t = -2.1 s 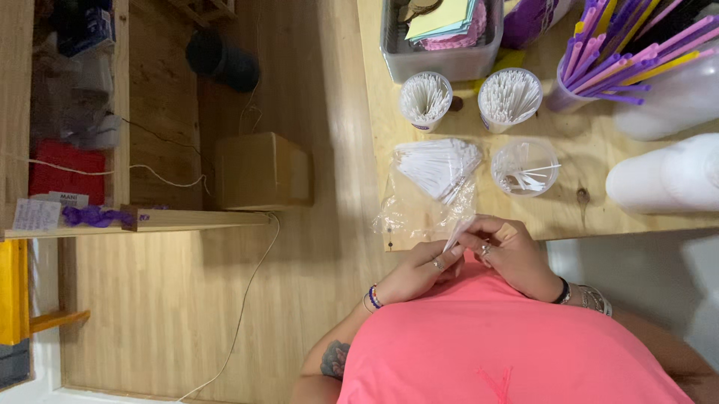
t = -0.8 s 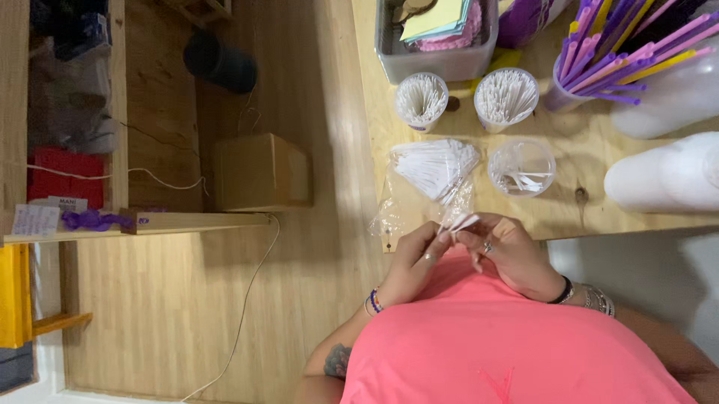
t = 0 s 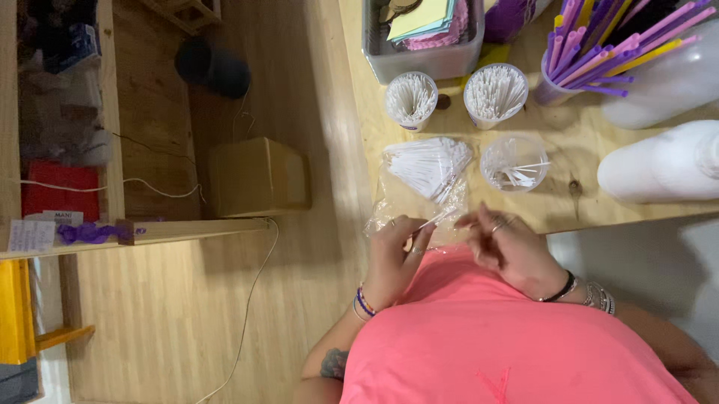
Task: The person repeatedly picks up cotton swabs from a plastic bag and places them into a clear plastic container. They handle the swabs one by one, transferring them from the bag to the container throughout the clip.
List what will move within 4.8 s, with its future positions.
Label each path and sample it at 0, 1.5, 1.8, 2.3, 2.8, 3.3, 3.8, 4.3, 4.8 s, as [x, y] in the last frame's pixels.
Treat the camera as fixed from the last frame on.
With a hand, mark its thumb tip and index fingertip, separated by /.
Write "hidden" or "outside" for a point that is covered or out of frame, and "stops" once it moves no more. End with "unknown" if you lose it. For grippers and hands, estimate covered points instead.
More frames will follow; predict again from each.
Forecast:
bunch of white swabs: hidden hidden hidden hidden hidden hidden hidden [434, 176] [405, 211]
left hand: [433, 227]/[432, 230] [409, 245]/[424, 218] [420, 184]/[426, 166] [422, 172]/[423, 172] [428, 170]/[431, 168] [437, 165]/[442, 159] [429, 169]/[432, 169] [432, 193]/[431, 190] [416, 219]/[409, 223]
right hand: [480, 203]/[459, 224] [489, 182]/[511, 148] [482, 186]/[506, 158] [492, 180]/[521, 144] [513, 218]/[517, 218] [419, 263]/[418, 247] [420, 246]/[422, 245] [433, 240]/[420, 228] [435, 254]/[423, 200]

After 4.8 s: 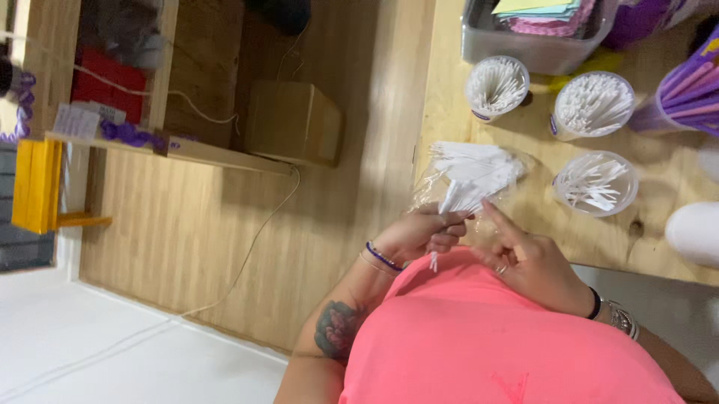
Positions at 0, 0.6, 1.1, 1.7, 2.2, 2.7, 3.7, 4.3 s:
bunch of white swabs: [456, 204] [418, 263] [481, 240] [514, 239] [494, 231] [503, 224] [487, 218] [495, 220]
left hand: [466, 216]/[457, 218] [408, 281]/[424, 274] [498, 260]/[496, 265] [521, 260]/[525, 269] [500, 248]/[497, 248] [515, 242]/[512, 243] [501, 237]/[496, 238] [506, 239]/[507, 237]
right hand: [476, 257]/[482, 200] [483, 222]/[470, 212] [498, 231]/[462, 203] [522, 253]/[521, 271] [566, 223]/[557, 230] [519, 239]/[518, 241] [576, 202]/[564, 222] [552, 215]/[554, 221]

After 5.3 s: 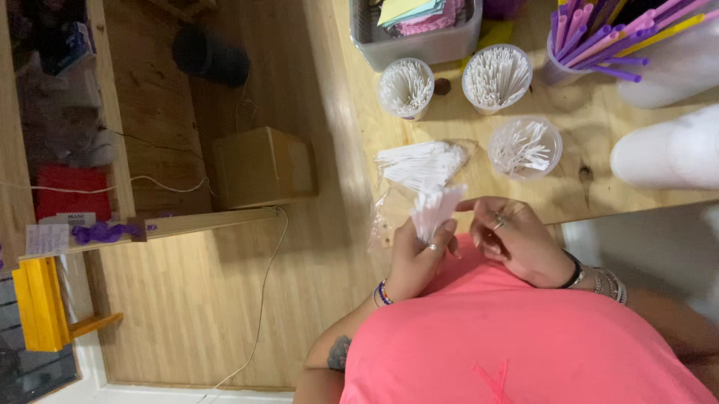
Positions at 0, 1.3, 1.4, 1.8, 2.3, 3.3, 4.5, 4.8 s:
bunch of white swabs: [434, 211] [428, 213] [433, 212] [439, 216] [445, 218] [459, 234] [451, 241] [451, 232]
left hand: [450, 223]/[452, 224] [443, 222]/[444, 229] [449, 223]/[449, 229] [455, 225]/[454, 238] [464, 230]/[462, 237] [469, 258]/[477, 276] [461, 260]/[472, 273] [463, 250]/[475, 263]
right hand: [471, 201]/[460, 215] [501, 177]/[480, 187] [480, 202]/[463, 210] [499, 180]/[492, 189] [461, 217]/[466, 225] [480, 224]/[485, 236] [574, 168]/[602, 170] [531, 171]/[551, 142]

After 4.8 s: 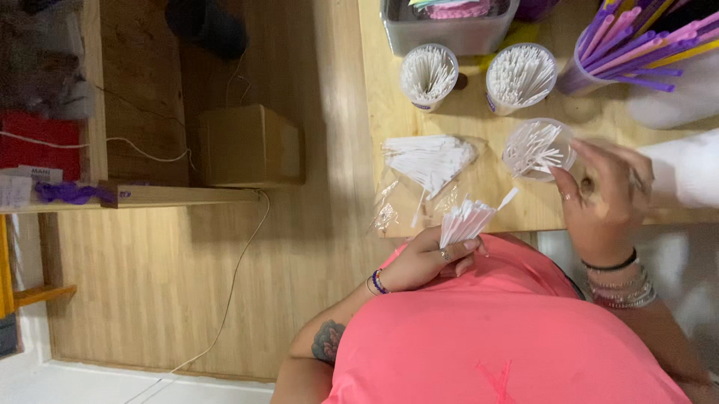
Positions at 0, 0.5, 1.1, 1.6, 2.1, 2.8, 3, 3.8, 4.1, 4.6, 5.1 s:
clear plastic cup: [539, 149] [531, 155] [513, 174] [541, 205] [550, 211] [538, 166] stops
bunch of white swabs: [464, 223] [458, 207] [451, 198] [446, 202] [444, 207] [453, 208] [457, 208] [446, 229] [456, 230] [477, 217] [480, 211]
left hand: [474, 242]/[484, 256] [476, 222]/[468, 245] [467, 214]/[469, 232] [460, 219]/[455, 240] [457, 223]/[456, 242] [465, 225]/[471, 243] [467, 227]/[473, 243] [451, 246]/[457, 256] [460, 252]/[469, 254] [491, 233]/[489, 242] [494, 228]/[494, 235]
right hand: [552, 170]/[575, 143] [503, 180]/[561, 121] [503, 190]/[529, 146] [583, 221]/[552, 171] [588, 228]/[555, 180] [519, 193]/[531, 142] [551, 204]/[580, 150] [532, 195]/[549, 193] [465, 251]/[463, 243] [493, 229]/[496, 237] [500, 219]/[500, 221]

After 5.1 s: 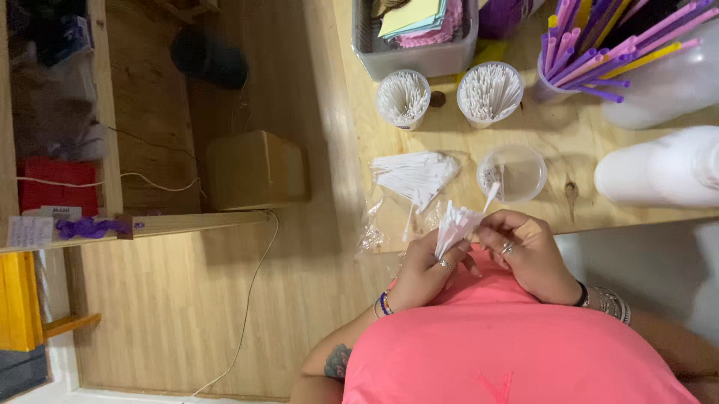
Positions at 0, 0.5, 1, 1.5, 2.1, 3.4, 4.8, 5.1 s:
bunch of white swabs: [455, 227] [453, 225] [446, 222] [454, 226] [441, 223] [429, 221] [446, 240] [441, 239]
left hand: [469, 243]/[471, 249] [471, 239]/[467, 254] [459, 235]/[466, 246] [469, 242]/[468, 244] [456, 238]/[460, 240] [446, 236]/[446, 234] [461, 263]/[468, 260] [457, 259]/[464, 282]
right hand: [479, 232]/[479, 234] [465, 232]/[468, 241] [499, 204]/[492, 212] [483, 226]/[491, 237] [468, 228]/[462, 239] [497, 195]/[490, 208] [476, 249]/[477, 251] [500, 206]/[486, 223]

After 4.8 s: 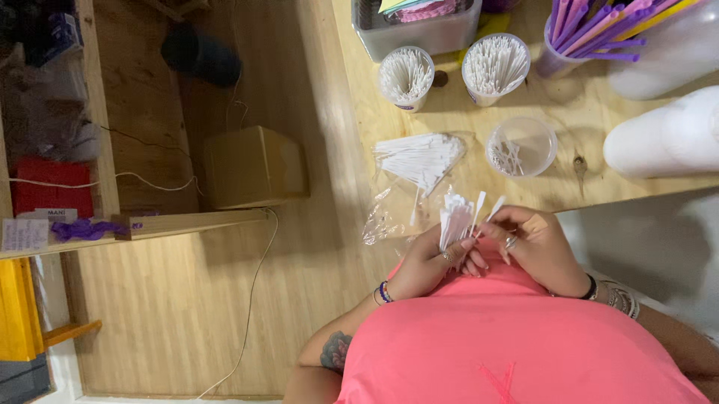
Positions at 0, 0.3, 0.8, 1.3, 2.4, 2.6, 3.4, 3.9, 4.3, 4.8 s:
bunch of white swabs: [455, 219] [451, 217] [456, 223] [453, 224] [462, 226] [458, 223] [471, 222] [462, 216] [461, 217] [472, 223]
left hand: [472, 240]/[478, 238] [468, 236]/[476, 259] [469, 244]/[472, 252] [466, 244]/[469, 255] [471, 244]/[486, 247] [468, 242]/[482, 247] [482, 244]/[491, 238] [472, 235]/[472, 256] [470, 236]/[471, 255] [481, 245]/[483, 246]
right hand: [486, 226]/[487, 229] [510, 180]/[496, 199] [533, 177]/[536, 179] [562, 150]/[580, 158] [489, 224]/[492, 232] [545, 194]/[537, 211] [485, 235]/[492, 238] [616, 191]/[600, 195] [536, 213]/[521, 200] [496, 232]/[493, 226]

